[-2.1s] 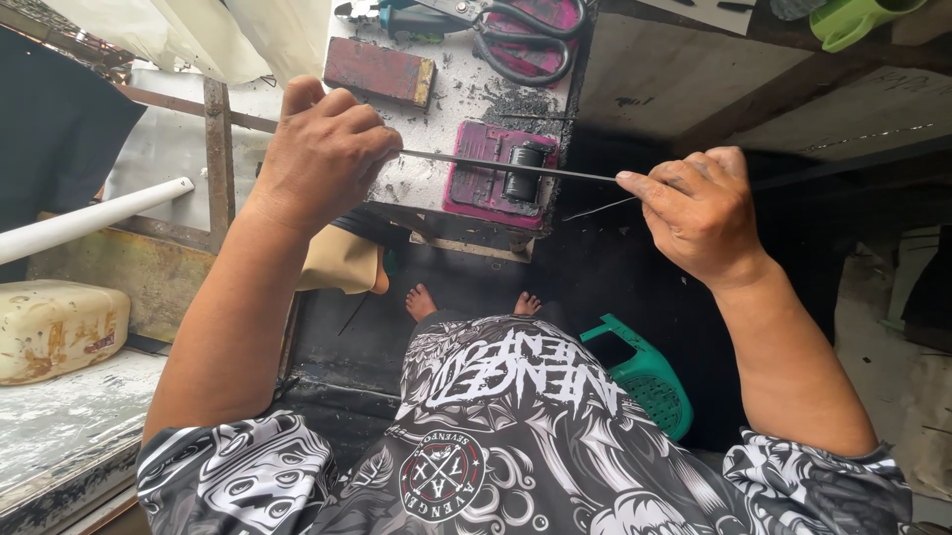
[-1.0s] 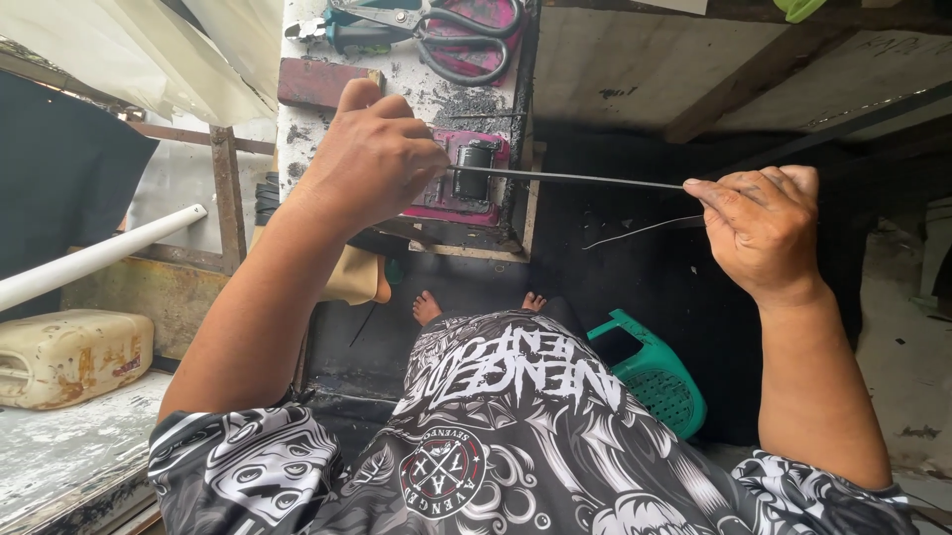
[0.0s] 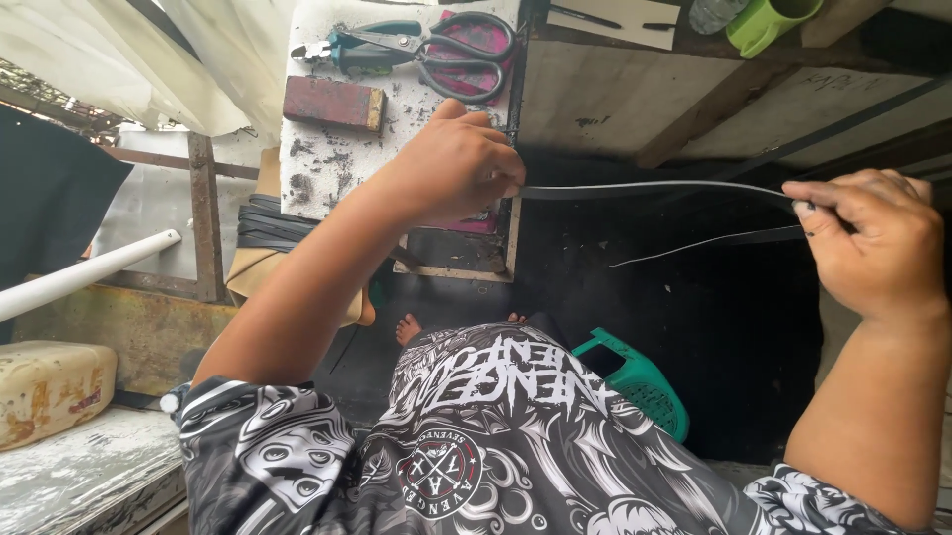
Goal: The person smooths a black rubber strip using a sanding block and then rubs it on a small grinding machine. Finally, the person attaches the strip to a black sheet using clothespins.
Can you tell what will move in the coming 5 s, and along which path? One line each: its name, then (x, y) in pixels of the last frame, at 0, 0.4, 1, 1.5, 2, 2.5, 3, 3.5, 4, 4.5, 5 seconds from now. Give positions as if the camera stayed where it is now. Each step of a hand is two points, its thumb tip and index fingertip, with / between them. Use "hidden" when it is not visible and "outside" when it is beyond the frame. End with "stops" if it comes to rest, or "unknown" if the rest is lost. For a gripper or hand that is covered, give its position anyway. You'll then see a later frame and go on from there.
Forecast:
black rubber strip: (714, 184) (720, 204) (704, 184) (671, 164) (635, 158) (626, 165) (668, 184) (629, 314) (367, 461) outside outside
left hand: (510, 183)/(511, 193) (495, 183)/(499, 188) (479, 176)/(474, 186) (450, 192)/(467, 183) (452, 171)/(450, 174) (448, 172)/(447, 173) (483, 204)/(488, 200) (426, 289)/(430, 291) (141, 453)/(148, 454) outside outside
right hand: (803, 202)/(793, 187) (814, 207)/(784, 201) (798, 195)/(765, 188) (758, 175)/(729, 167) (725, 171)/(702, 163) (704, 173)/(680, 166) (755, 200)/(732, 191) (721, 315)/(699, 300) (471, 420)/(452, 411) outside outside

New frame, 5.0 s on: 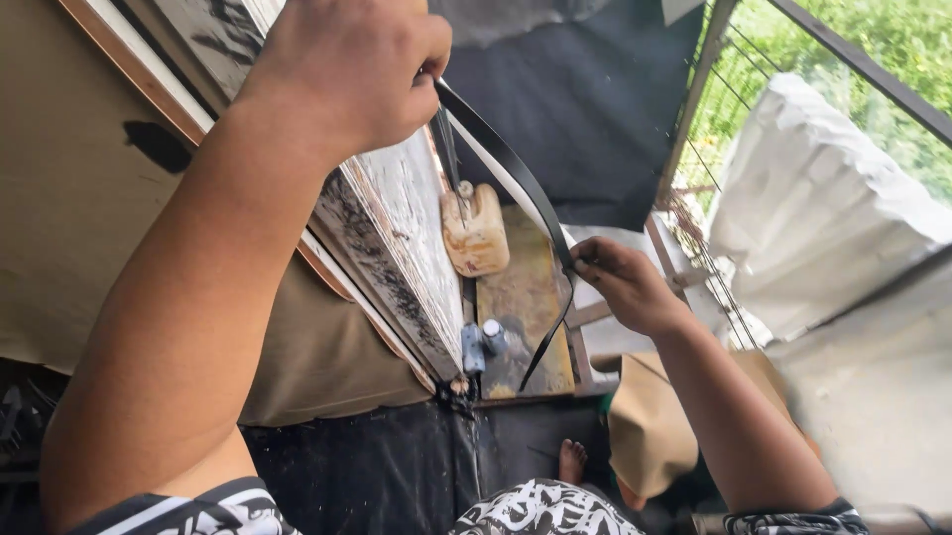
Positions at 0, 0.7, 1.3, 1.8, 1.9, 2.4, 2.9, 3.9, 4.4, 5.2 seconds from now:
black rubber strip: (547, 215) (538, 27) (517, 14) outside outside outside outside outside outside outside
left hand: (418, 80)/(419, 80) outside outside outside outside outside outside outside outside outside
right hand: (579, 265)/(570, 262) outside outside outside outside outside outside outside outside outside

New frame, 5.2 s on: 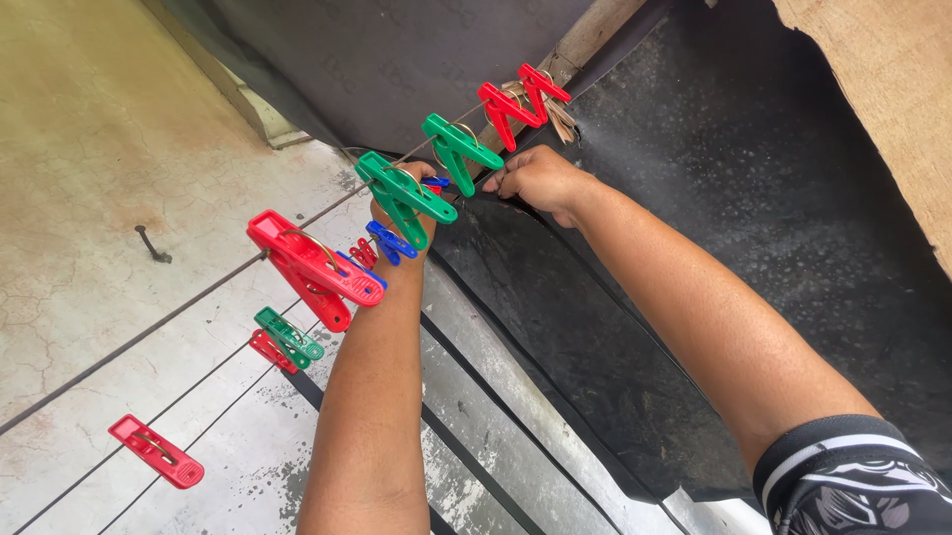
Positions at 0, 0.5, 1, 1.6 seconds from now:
black rubber strip: (598, 282) (590, 296) (582, 322) (567, 344)
small red clothespin: (434, 190) hidden hidden (422, 213)
left hand: (426, 183)/(428, 165) (430, 189)/(419, 168) (415, 175)/(398, 162) (437, 230)/(376, 200)
right hand: (502, 189)/(489, 186) (496, 203)/(483, 198) (491, 215)/(483, 211) (497, 239)/(489, 244)

